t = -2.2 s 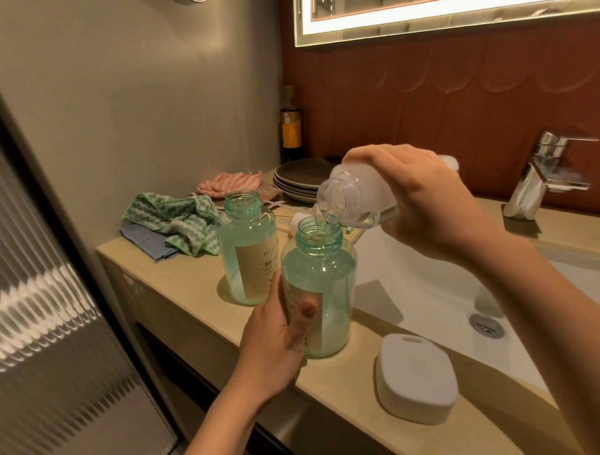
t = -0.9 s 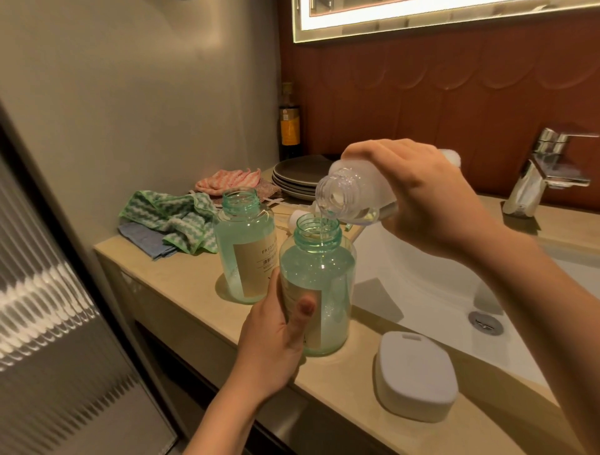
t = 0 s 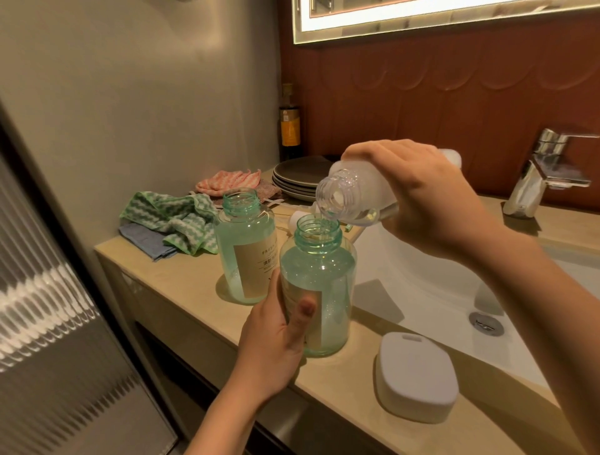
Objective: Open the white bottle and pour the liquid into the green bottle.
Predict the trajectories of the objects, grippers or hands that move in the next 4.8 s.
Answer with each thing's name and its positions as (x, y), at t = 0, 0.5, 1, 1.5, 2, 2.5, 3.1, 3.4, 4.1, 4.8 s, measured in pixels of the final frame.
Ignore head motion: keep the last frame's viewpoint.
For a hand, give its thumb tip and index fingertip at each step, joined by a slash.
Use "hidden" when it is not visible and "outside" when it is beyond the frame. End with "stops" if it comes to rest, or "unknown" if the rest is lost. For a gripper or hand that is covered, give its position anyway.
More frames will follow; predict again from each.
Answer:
right hand: (371, 217)/(343, 157) (370, 216)/(343, 158) (370, 216)/(342, 157) (372, 215)/(343, 157) (372, 215)/(343, 157) (378, 212)/(344, 157) stops

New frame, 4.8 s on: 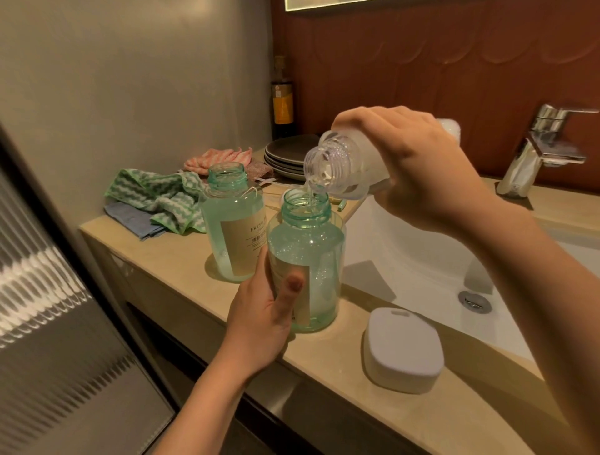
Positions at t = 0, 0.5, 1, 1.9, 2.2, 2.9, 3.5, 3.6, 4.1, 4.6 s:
left hand: (294, 271)/(301, 229) (295, 270)/(300, 227) (296, 270)/(300, 227) (296, 271)/(297, 227) (295, 270)/(299, 227) (296, 272)/(297, 227) (293, 271)/(299, 229) (294, 272)/(300, 231) (320, 287)/(293, 233) (310, 278)/(297, 231)

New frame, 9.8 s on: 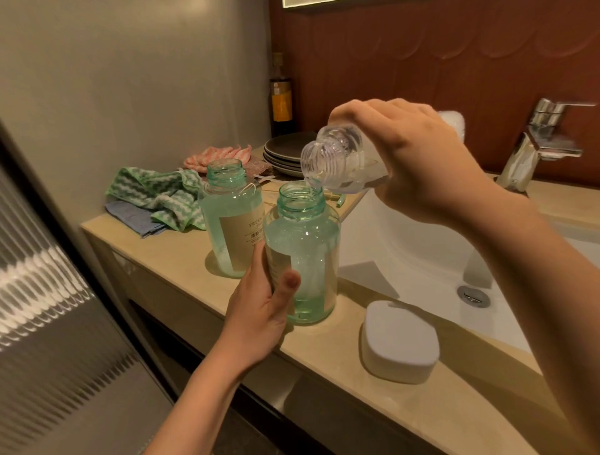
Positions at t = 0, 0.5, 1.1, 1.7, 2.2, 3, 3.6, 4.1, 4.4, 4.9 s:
clear whitish plastic bottle: (372, 152) (372, 152) (374, 150) (364, 174) (342, 183) (315, 190) (337, 174) (356, 175) (365, 164) (374, 161)
green bottle with beige label: (302, 255) (303, 255) (303, 255) (300, 258) (281, 278) (185, 215) (189, 207) stops
green bottle with beige label: (232, 220) (232, 220) (232, 220) (232, 220) (232, 220) (232, 220) (252, 219) (264, 226) (292, 243) (321, 261)
left hand: (296, 267)/(294, 217) (298, 264)/(296, 217) (298, 262)/(294, 218) (335, 295)/(294, 230) (318, 320)/(275, 256) (212, 225)/(177, 200) (273, 203)/(236, 119) (300, 225)/(235, 136) (346, 267)/(263, 178) (372, 292)/(311, 220)
right hand: (375, 173)/(331, 120) (377, 172)/(331, 120) (376, 171)/(331, 120) (363, 205)/(327, 138) (319, 211)/(326, 124) (287, 222)/(297, 123) (307, 210)/(314, 104) (327, 203)/(337, 111) (347, 200)/(343, 118) (363, 191)/(344, 127)

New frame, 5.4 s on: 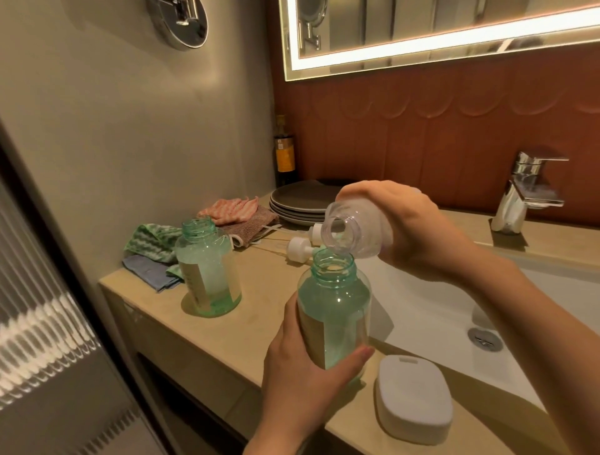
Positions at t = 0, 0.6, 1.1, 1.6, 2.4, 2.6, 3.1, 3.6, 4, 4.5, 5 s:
clear whitish plastic bottle: (373, 226) (373, 220) (373, 216) stops
right hand: (366, 246)/(337, 199) (371, 241)/(338, 197) (377, 240)/(337, 197) (378, 240)/(337, 197) (375, 239)/(336, 195) (375, 240)/(336, 196) (373, 240)/(335, 196) stops

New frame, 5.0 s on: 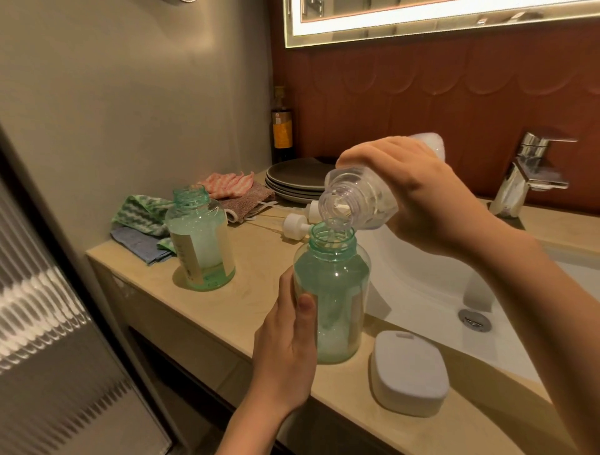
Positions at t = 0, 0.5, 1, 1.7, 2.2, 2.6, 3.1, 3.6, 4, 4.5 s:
right hand: (372, 211)/(339, 164) (374, 210)/(339, 164) (375, 212)/(338, 166) (378, 210)/(338, 165) (379, 210)/(338, 166) (382, 206)/(339, 165) (383, 208)/(339, 164) (381, 204)/(339, 164) stops

